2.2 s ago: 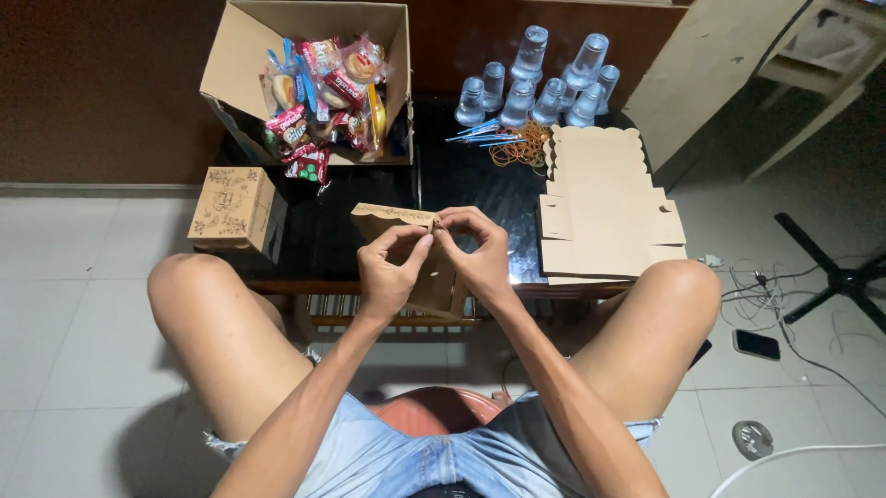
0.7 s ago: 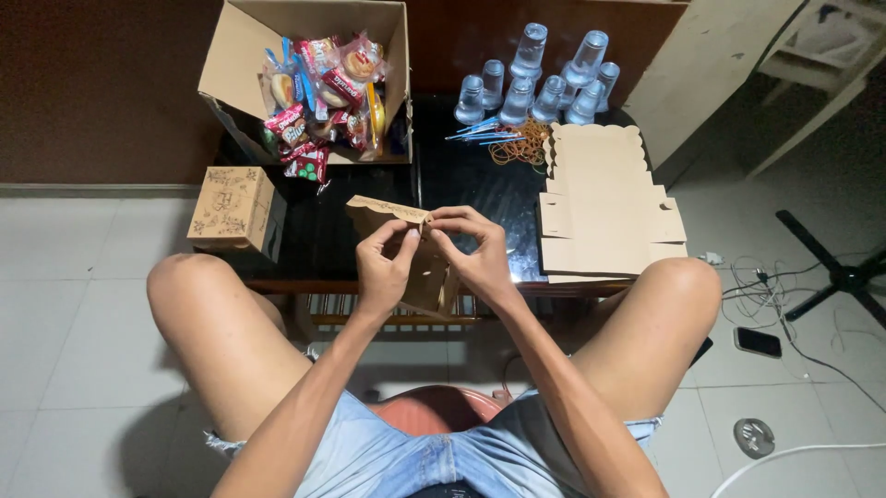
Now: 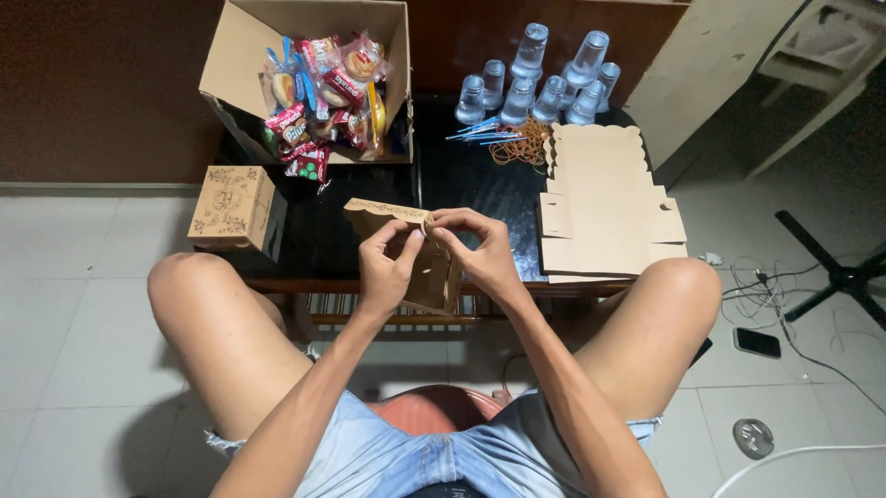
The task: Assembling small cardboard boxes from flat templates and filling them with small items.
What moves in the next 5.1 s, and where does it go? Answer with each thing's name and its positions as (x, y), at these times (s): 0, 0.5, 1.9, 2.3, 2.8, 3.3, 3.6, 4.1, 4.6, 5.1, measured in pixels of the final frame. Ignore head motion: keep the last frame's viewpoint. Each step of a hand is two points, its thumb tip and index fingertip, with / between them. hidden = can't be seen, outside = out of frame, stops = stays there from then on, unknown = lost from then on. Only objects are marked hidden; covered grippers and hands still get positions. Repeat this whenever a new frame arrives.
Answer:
small kraft box with scalloped printed lid: (419, 260) (420, 261) (419, 263) (415, 258) (412, 259) (432, 241) (434, 240) (436, 251) (431, 260) (430, 257)
left hand: (423, 229)/(428, 232) (424, 230)/(429, 235) (422, 236)/(425, 230) (423, 241)/(433, 231) (432, 245)/(444, 231) (396, 223)/(401, 207) (399, 237)/(412, 209) (416, 250)/(402, 224) (417, 249)/(418, 243) (407, 246)/(409, 243)
right hand: (432, 229)/(427, 223) (429, 231)/(427, 218) (423, 239)/(427, 214) (426, 234)/(433, 211) (441, 237)/(431, 209) (483, 206)/(475, 185) (481, 204)/(480, 183) (426, 255)/(419, 226) (422, 251)/(421, 246) (438, 246)/(440, 240)

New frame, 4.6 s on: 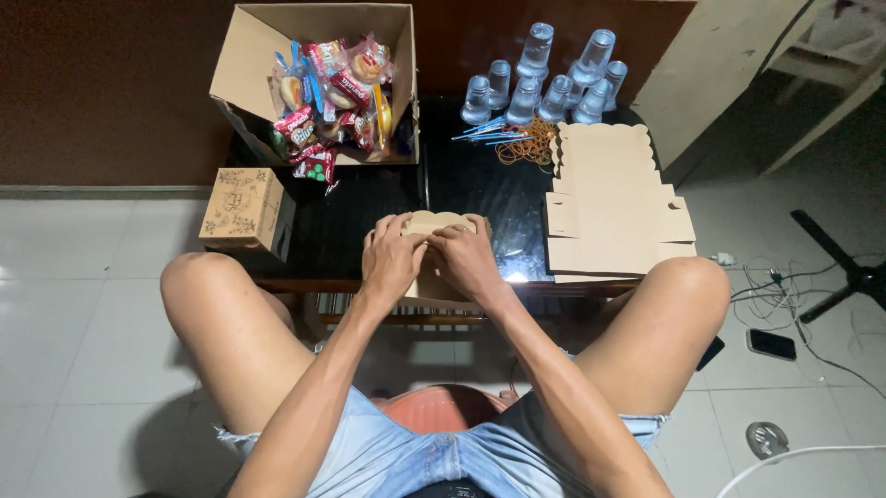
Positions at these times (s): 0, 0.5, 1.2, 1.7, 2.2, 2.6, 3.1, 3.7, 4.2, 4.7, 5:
small kraft box with scalloped printed lid: (438, 259) (437, 256) (435, 249) (441, 247) (448, 239) (454, 235) (455, 239) (457, 238) (458, 227) (489, 257) (510, 267)
left hand: (424, 248)/(425, 242) (413, 245)/(416, 242) (400, 241)/(401, 237) (404, 235)/(404, 224) (441, 279)/(434, 245) (441, 280)/(435, 251) (440, 285)/(438, 249) (441, 285)/(439, 250) (444, 278)/(442, 246) (472, 313)/(472, 277) (493, 321)/(490, 286)
right hand: (429, 250)/(427, 245) (445, 245)/(447, 239) (459, 239)/(459, 230) (475, 239)/(471, 228) (471, 224)/(474, 215) (654, 329)/(539, 335) unknown

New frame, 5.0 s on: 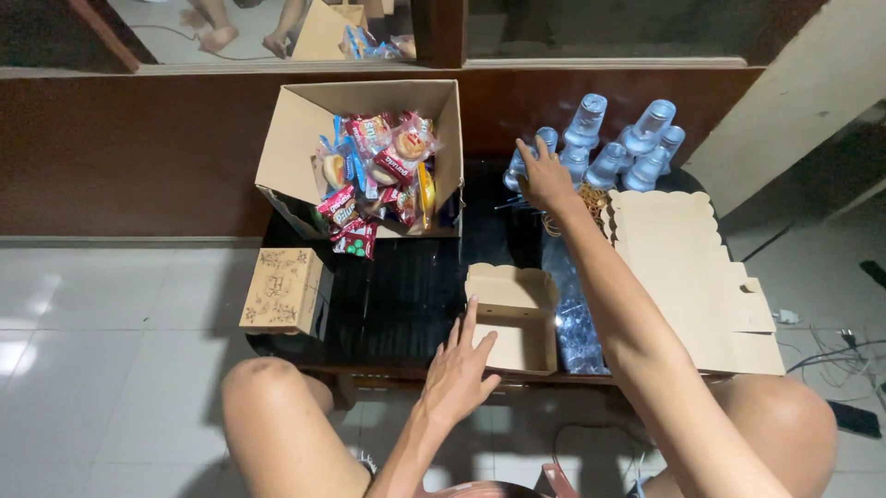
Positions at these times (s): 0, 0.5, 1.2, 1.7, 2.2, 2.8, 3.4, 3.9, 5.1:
small kraft box with scalloped printed lid: (512, 320) (501, 318) (469, 307) (461, 283) (461, 282) (460, 280) (462, 280) (456, 276) (455, 274)
clear sealed water cup: (516, 170) (502, 169) (510, 246) (483, 283) (478, 299) (481, 302) (481, 303) (473, 299) (477, 294)
yellow cake packet: (425, 194) (425, 194) (425, 194) (425, 194) (425, 194) (425, 194) (425, 194) (425, 194) (393, 172)
left hand: (495, 375)/(492, 339) (487, 374)/(480, 337) (452, 362)/(447, 335) (456, 335)/(445, 302) (458, 334)/(440, 285) (460, 332)/(440, 284) (458, 329)/(439, 286) (454, 320)/(433, 275) (406, 203)/(392, 184)
right hand: (518, 176)/(519, 139) (520, 174)/(509, 155) (511, 218)/(513, 197) (477, 267)/(493, 256) (466, 281)/(472, 273) (477, 287)/(482, 279) (473, 314)/(474, 313) (470, 313)/(463, 298) (468, 314)/(464, 290)

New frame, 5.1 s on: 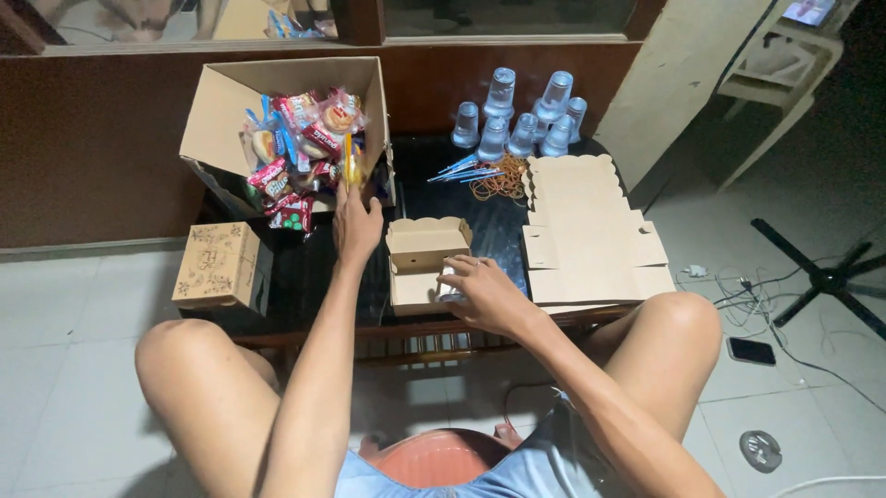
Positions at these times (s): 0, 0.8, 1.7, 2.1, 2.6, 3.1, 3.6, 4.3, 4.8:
yellow cake packet: (352, 166) (409, 259) (422, 280) (414, 286) stops
left hand: (375, 201)/(359, 183) (398, 283)/(403, 264) (413, 301)/(412, 273) (421, 303)/(416, 295) (414, 292)/(416, 271) (414, 298)/(410, 275) (422, 295)/(420, 290) (414, 291)/(409, 276) (413, 292)/(407, 275)
right hand: (446, 307)/(440, 283) (435, 262)/(449, 235) (431, 285)/(436, 258) (430, 297)/(440, 291) (424, 291)/(418, 269) (423, 297)/(416, 273) (430, 294)/(427, 284) stops

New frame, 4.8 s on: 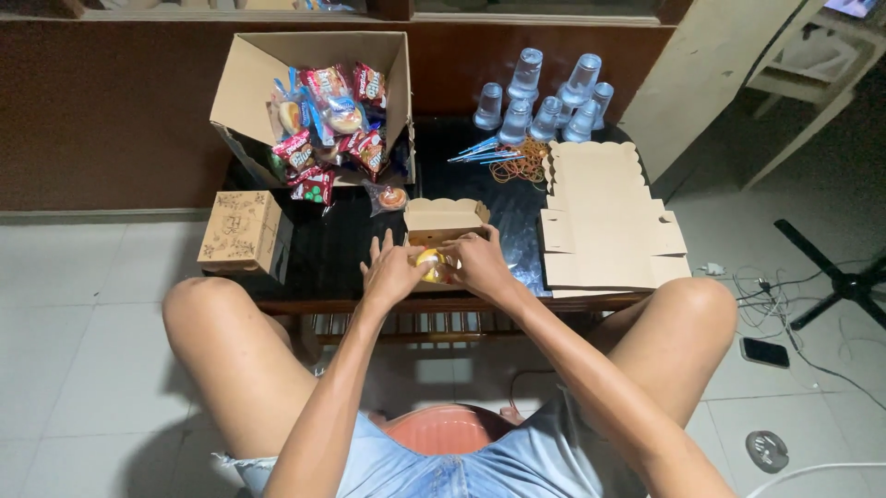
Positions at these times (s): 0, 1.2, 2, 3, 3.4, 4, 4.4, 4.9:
round orange pastry in clear wrapper: (390, 199) (390, 199) (390, 199) (355, 197) (438, 252) (443, 261) (436, 262) (436, 264)
left hand: (429, 267)/(425, 251) (405, 244)/(406, 235) (392, 222)/(383, 216) (351, 208)/(343, 207) (424, 259)/(417, 255) (436, 267)/(442, 250) (431, 268)/(429, 249) (431, 268)/(430, 250)
right hand: (443, 269)/(447, 265) (468, 226)/(465, 225) (471, 239)/(481, 226) (475, 238)/(483, 227) (476, 238)/(493, 218) (444, 266)/(439, 251) (440, 271)/(430, 250) (442, 269)/(432, 251)

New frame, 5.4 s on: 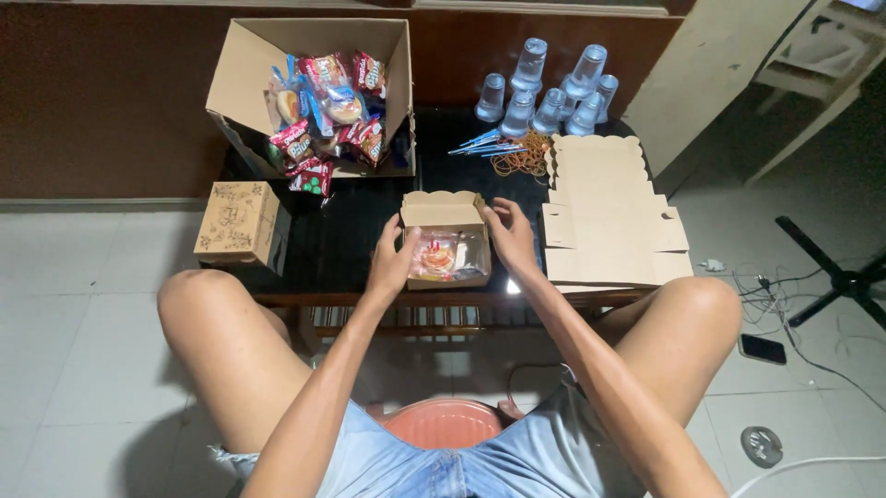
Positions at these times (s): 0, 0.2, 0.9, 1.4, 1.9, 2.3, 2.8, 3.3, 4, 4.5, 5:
left hand: (421, 232)/(398, 217) (419, 221)/(404, 212) (391, 209)/(406, 208) (394, 212)/(411, 213) (408, 216)/(418, 204) (428, 232)/(415, 204) (423, 235)/(411, 207) (392, 246)/(404, 214) (405, 234)/(407, 229) (420, 254)/(407, 267) (421, 260)/(405, 268)
right hand: (483, 208)/(493, 201) (481, 205)/(495, 209) (508, 193)/(483, 207) (500, 199)/(476, 216) (503, 202)/(491, 210) (485, 230)/(479, 209) (496, 225)/(479, 214) (493, 236)/(479, 228) (487, 236)/(484, 227) (474, 250)/(491, 267) (475, 255)/(488, 269)

